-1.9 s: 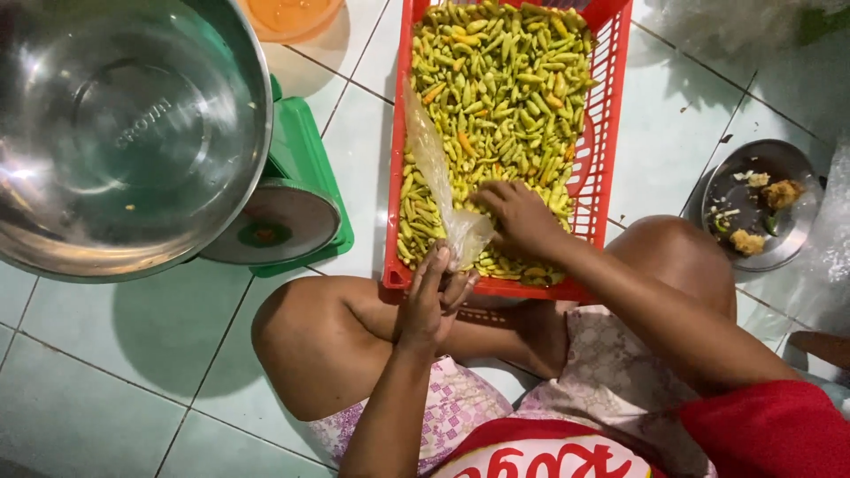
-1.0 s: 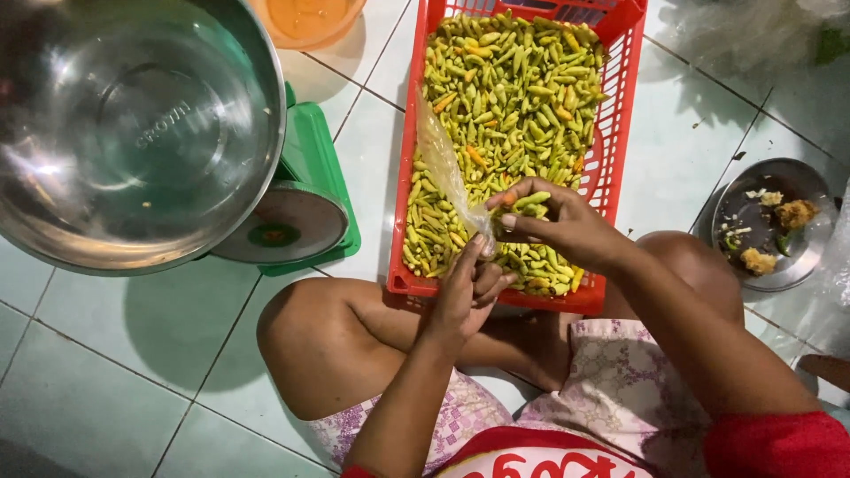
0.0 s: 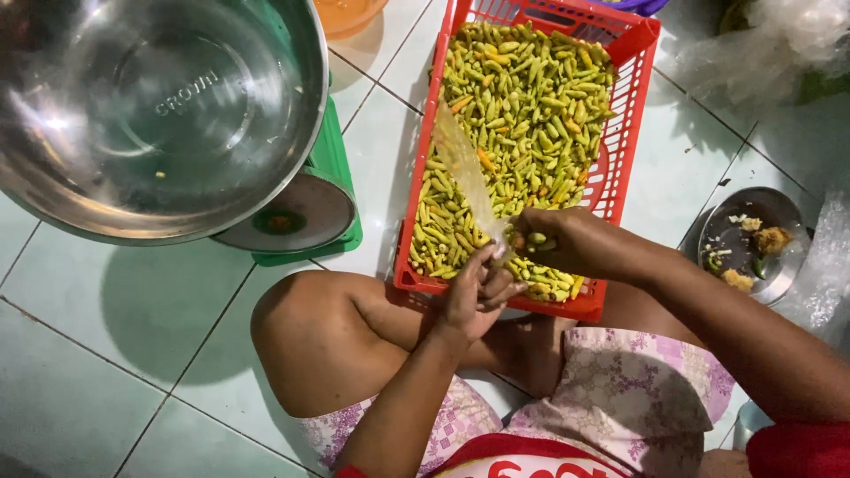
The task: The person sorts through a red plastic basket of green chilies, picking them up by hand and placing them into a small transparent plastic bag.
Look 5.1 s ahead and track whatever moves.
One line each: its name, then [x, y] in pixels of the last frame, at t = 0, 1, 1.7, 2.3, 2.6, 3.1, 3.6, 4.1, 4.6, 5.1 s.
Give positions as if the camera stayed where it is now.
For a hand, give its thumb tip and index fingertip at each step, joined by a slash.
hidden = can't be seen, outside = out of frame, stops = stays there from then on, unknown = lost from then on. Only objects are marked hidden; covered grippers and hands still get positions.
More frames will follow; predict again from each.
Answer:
small clear plastic bag of chilies: [471, 186] [492, 180] [492, 215] [470, 210] [468, 211] [478, 224] [472, 215] [467, 206] [473, 207] [476, 204]
handful of green chilies: hidden hidden hidden hidden hidden hidden [567, 209] [533, 239] [531, 235] hidden
left hand: [490, 237]/[491, 264] [489, 246]/[508, 234] [483, 242]/[499, 244] [486, 246]/[492, 258] [482, 253]/[493, 258] [480, 257]/[495, 257] [486, 249]/[493, 255] [492, 246]/[495, 252] [493, 242]/[502, 248] [510, 241]/[523, 246]
right hand: [532, 255]/[517, 236] [544, 242]/[517, 217] [553, 252]/[513, 258] [543, 184]/[524, 177] [502, 103]/[490, 94] [484, 182]/[472, 163] [559, 222]/[549, 208] [524, 250]/[515, 242] [555, 247]/[527, 223] [398, 139]/[395, 136]

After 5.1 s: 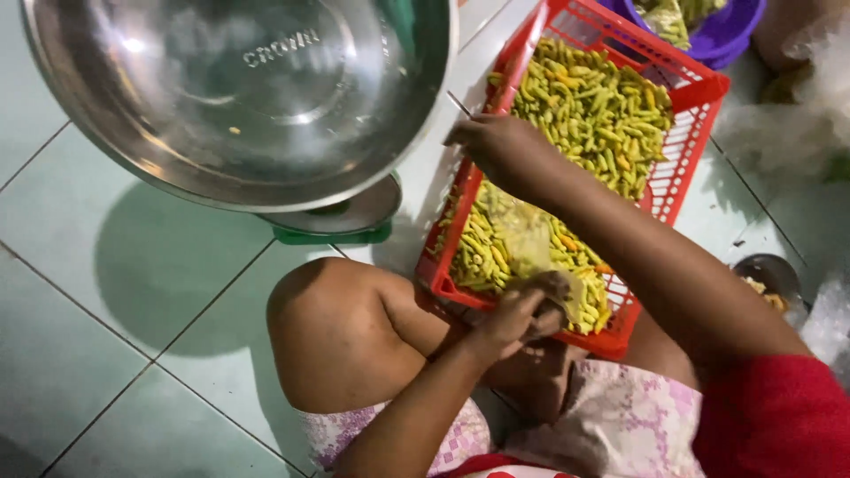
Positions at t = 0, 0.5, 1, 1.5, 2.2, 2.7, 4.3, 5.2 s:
handful of green chilies: hidden hidden hidden [610, 288] [574, 286] hidden hidden hidden
left hand: [550, 284]/[563, 292] [562, 285]/[558, 305] [542, 301]/[550, 314] [534, 294]/[541, 304] [536, 288]/[549, 292] [522, 281]/[534, 290] [522, 289]/[529, 296] [515, 289]/[523, 296]
right hand: [466, 157]/[463, 153] [449, 131]/[453, 126] [582, 303]/[581, 266] [598, 302]/[595, 274] [579, 311]/[567, 278] [619, 314]/[612, 300] [532, 359]/[525, 350] [569, 248]/[572, 233]

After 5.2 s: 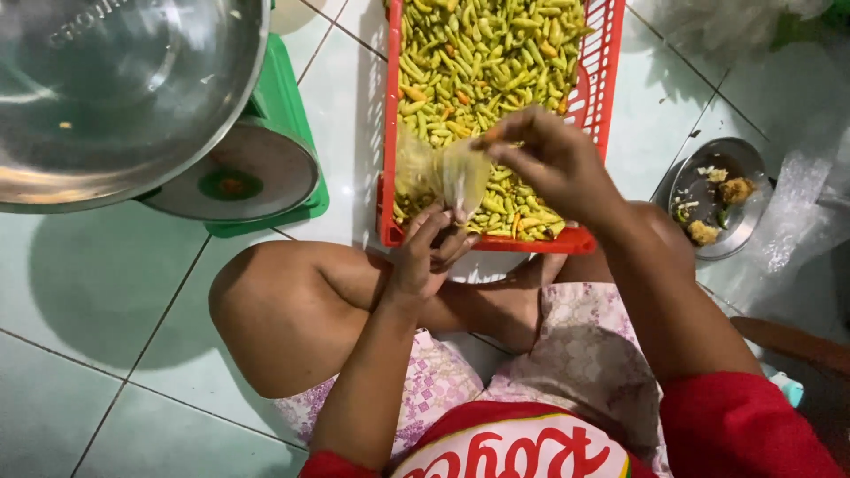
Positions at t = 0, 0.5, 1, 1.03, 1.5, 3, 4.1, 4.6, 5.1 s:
small clear plastic bag of chilies: [445, 175] [429, 182] [426, 187] [425, 187] [429, 186] [426, 186] [540, 232] [628, 281] [594, 362]
left hand: [450, 216]/[459, 220] [450, 216]/[457, 219] [454, 217]/[462, 219] [454, 217]/[461, 218] [453, 216]/[464, 214] [447, 208]/[455, 208] [455, 247]/[455, 198] [585, 312]/[590, 312] [579, 369]/[573, 389]
right hand: [488, 158]/[487, 142] [498, 192]/[479, 171] [500, 227]/[487, 205] [496, 229]/[483, 207] [503, 210]/[481, 197] [492, 207]/[475, 187] [648, 253]/[640, 249] [733, 237]/[714, 232] [635, 392]/[635, 371]

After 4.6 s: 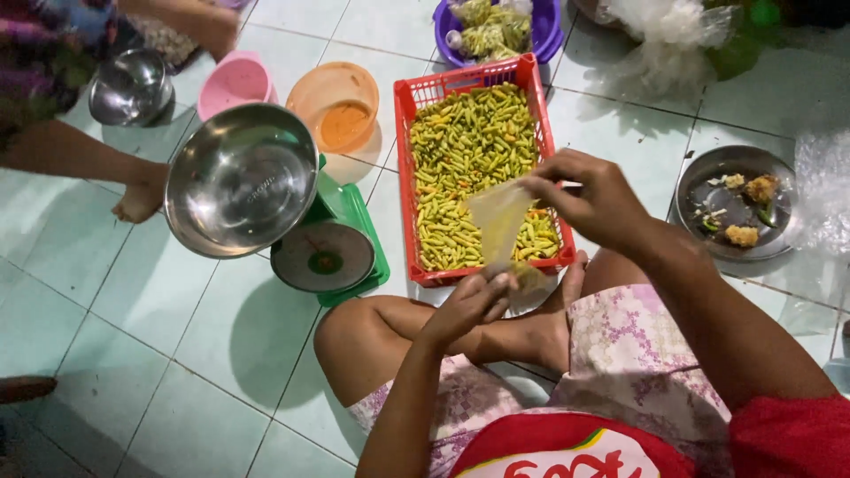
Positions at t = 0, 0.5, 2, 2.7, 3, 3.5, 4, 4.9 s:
small clear plastic bag of chilies: [507, 242] [526, 314] [546, 354] [514, 317] [513, 310] [529, 325] [526, 347] [503, 319]
left hand: [505, 276]/[515, 279] [525, 325]/[526, 344] [514, 373]/[542, 362] [505, 333]/[522, 347] [511, 332]/[531, 332] [522, 346]/[537, 345] [519, 369]/[527, 386] [497, 357]/[505, 358]
right hand: [530, 190]/[529, 193] [560, 328]/[557, 313] [567, 351]/[544, 328] [521, 348]/[517, 322] [527, 341]/[526, 314] [544, 347]/[539, 325] [549, 375]/[551, 353] [510, 338]/[501, 295]

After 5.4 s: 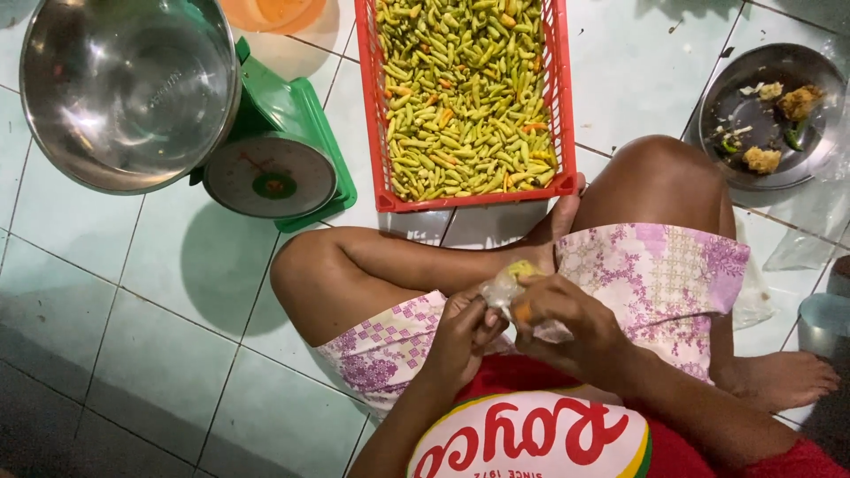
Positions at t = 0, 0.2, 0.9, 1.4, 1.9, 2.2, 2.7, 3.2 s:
small clear plastic bag of chilies: [513, 283] [516, 292] [515, 272] [530, 283] [528, 262] outside hidden hidden
left hand: [491, 301]/[490, 314] [498, 304]/[502, 313] [491, 281]/[491, 311] [491, 284]/[500, 291] [490, 286]/[502, 279] [470, 279]/[476, 290] [472, 276]/[478, 286] [480, 274]/[484, 284]
right hand: [521, 337]/[536, 313] [524, 361]/[545, 337] [531, 325]/[528, 303] [532, 352]/[534, 336] [567, 285]/[566, 263] outside [611, 37]/[612, 21] [776, 174]/[815, 145]

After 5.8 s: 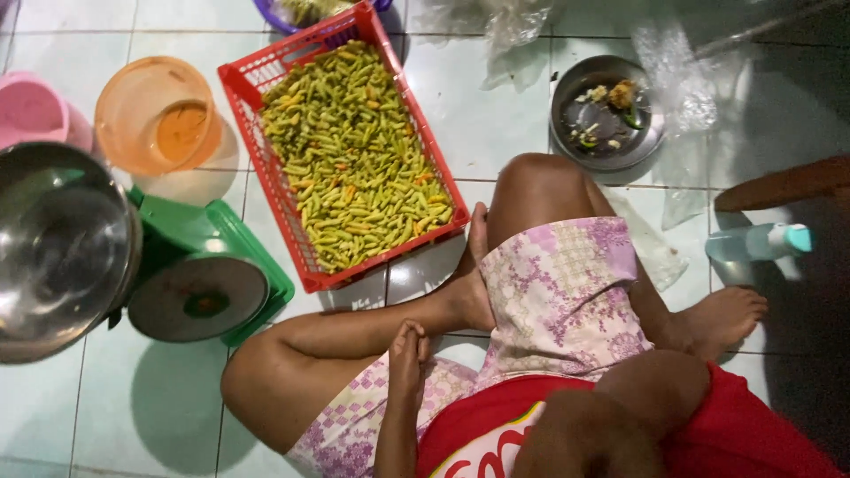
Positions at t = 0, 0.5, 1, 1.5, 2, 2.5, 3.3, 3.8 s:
empty clear plastic bag: [653, 250] [653, 250] [653, 250] [653, 250] [612, 168] [452, 275] [405, 325] [401, 324]
left hand: [412, 325]/[422, 333] [419, 321]/[425, 328] [416, 319]/[424, 324] [416, 314]/[423, 322] [421, 320]/[427, 325] [413, 333]/[418, 308] [402, 325]/[404, 348] [391, 318]/[388, 313]
right hand: outside/[513, 458] [597, 149]/[609, 127] [648, 145]/[659, 128] [659, 197]/[670, 169] [630, 201]/[642, 162] [491, 291]/[473, 259] [424, 331]/[407, 293] [506, 348]/[475, 325]

